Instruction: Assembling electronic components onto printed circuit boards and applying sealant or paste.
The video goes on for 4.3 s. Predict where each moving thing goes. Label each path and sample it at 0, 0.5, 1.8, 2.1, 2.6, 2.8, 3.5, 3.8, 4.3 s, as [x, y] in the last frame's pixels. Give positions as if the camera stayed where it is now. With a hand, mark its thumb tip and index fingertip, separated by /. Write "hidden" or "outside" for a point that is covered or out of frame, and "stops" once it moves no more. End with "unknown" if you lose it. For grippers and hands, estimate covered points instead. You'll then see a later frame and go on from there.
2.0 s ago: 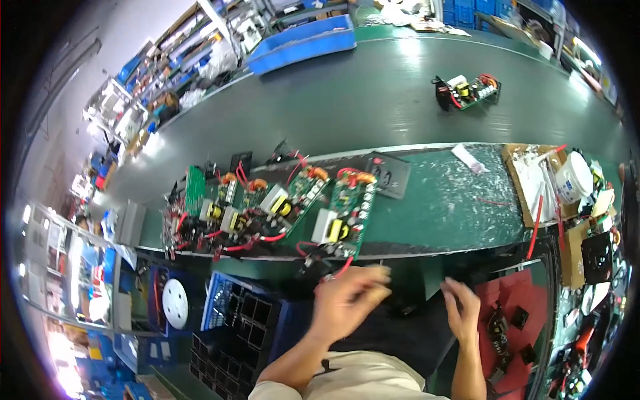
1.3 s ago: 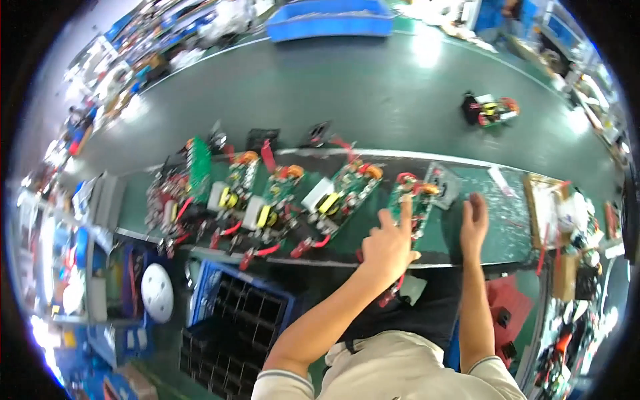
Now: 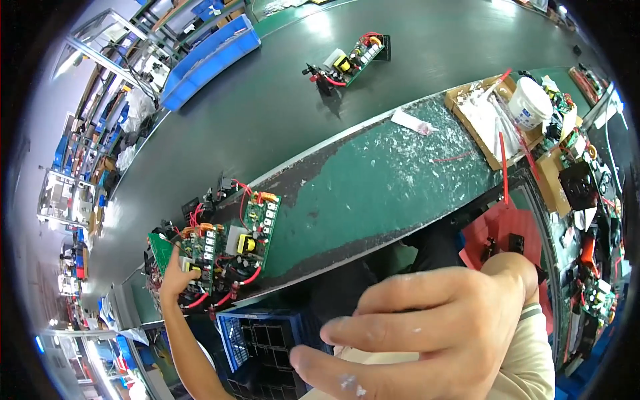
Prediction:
green circuit board with fan and black end panel: [347, 63] [347, 63] [280, 154] [306, 194] [332, 210] [334, 209] [299, 195] [283, 166] [278, 92]
left hand: [199, 275]/[178, 242] [237, 128]/[214, 117] [216, 179]/[188, 140] [252, 217]/[219, 179] [275, 232]/[247, 191] [278, 228]/[249, 186] [253, 220]/[221, 184] [234, 191]/[218, 167] [246, 101]/[230, 92]
right hand: [367, 393]/outside [393, 207]/[379, 175] [382, 146]/[376, 133] [412, 168]/[413, 158] [426, 176]/[424, 176] [428, 172]/[422, 177] [408, 143]/[407, 137] [377, 101]/[378, 105] [333, 54]/[335, 58]

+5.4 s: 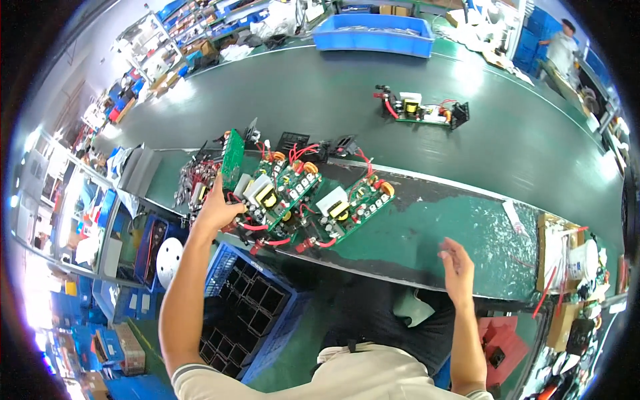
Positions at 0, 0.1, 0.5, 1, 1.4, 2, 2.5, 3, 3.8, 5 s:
green circuit board with fan and black socket panel: [274, 196] [272, 191] [275, 157] [434, 91] [494, 134] [426, 241] [404, 248] [405, 244] [416, 242] [451, 243]
left hand: [242, 207]/[218, 168] [239, 206]/[220, 174] [228, 143]/[203, 108] [365, 44]/outside [454, 83]/[428, 17] [393, 219]/[389, 160] [403, 243]/[394, 217] [421, 365]/[438, 347] [378, 237]/[372, 203] [442, 208]/[454, 179]
right hand: [445, 253]/[446, 239] [440, 260]/[442, 246] [444, 280]/[445, 267] [350, 270]/[349, 181] [310, 332]/[287, 324] [522, 280]/[510, 254] [489, 274]/[517, 264] [487, 274]/[527, 261] [487, 280]/[512, 262] [513, 228]/[519, 221]

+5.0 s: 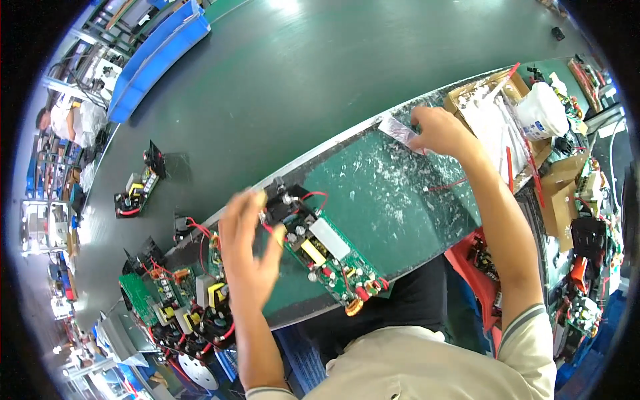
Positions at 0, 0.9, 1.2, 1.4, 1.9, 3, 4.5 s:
white sealant tube: [401, 133] [418, 169] [425, 146] [429, 142] [429, 144] [430, 153] [370, 218]
left hand: [282, 232]/[263, 195] [300, 203]/[291, 193] [299, 193]/[288, 188] [301, 192]/[290, 187] [302, 192]/[292, 190] [301, 195]/[292, 190] [296, 221]/[269, 204]
right hand: [414, 141]/[417, 123] [416, 166]/[410, 155] [428, 147]/[419, 134] [439, 141]/[428, 127] [443, 141]/[429, 128] [432, 149]/[426, 139] [351, 215]/[345, 200]

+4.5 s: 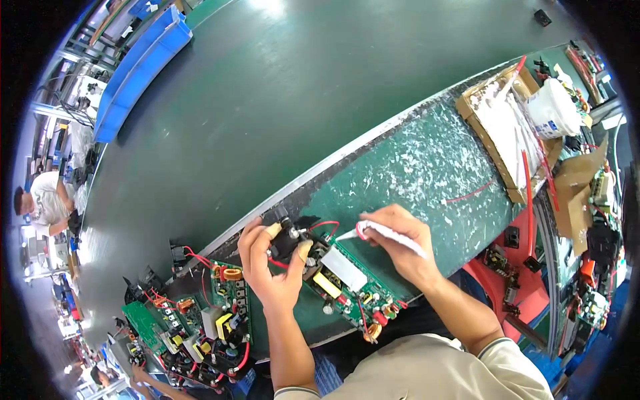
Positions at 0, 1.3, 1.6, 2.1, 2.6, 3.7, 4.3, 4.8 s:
white sealant tube: [388, 235] [385, 245] [382, 247] [381, 246] [381, 243] [383, 249] stops

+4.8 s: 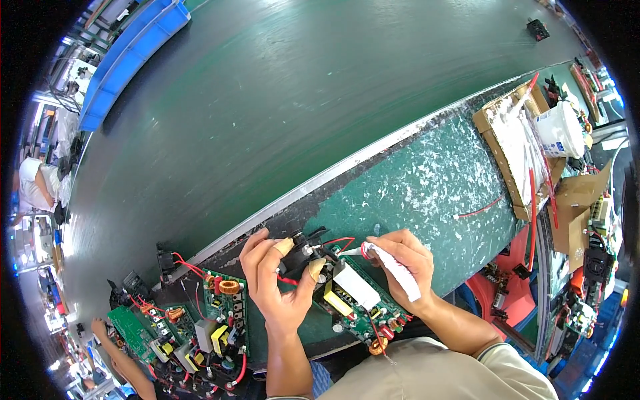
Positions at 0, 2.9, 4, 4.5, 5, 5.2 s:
green circuit board with fan and black socket panel: [348, 296] [317, 297] hidden hidden hidden hidden
white sealant tube: [392, 267] [388, 292] hidden hidden [608, 317] [609, 312]
left hand: [322, 261]/[287, 243] [270, 257]/[243, 240] [580, 269]/[585, 261] [582, 266]/[583, 263] [575, 261]/[573, 251] [573, 263]/[572, 249]
right hand: [379, 251]/[370, 240] [359, 275]/[349, 249] [594, 304]/[595, 299] [593, 287]/[593, 282] [589, 284]/[590, 280] [587, 282]/[591, 276]

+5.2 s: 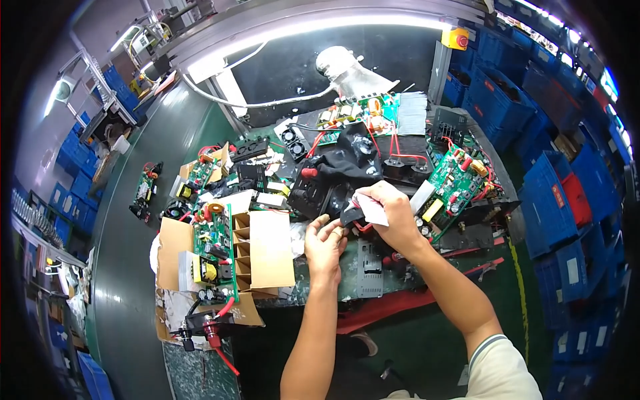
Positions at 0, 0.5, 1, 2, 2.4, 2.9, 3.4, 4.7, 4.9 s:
white sealant tube: [369, 208] [371, 207] [261, 326] outside stops
left hand: [340, 225]/[327, 218] [349, 222]/[328, 214] [346, 241]/[324, 224] outside outside outside outside unknown
right hand: [367, 203]/[361, 193] [366, 207]/[362, 201] [413, 170]/[402, 153] [263, 393]/[261, 382] outside [288, 393]/[288, 393] [178, 349]/[167, 337] outside outside

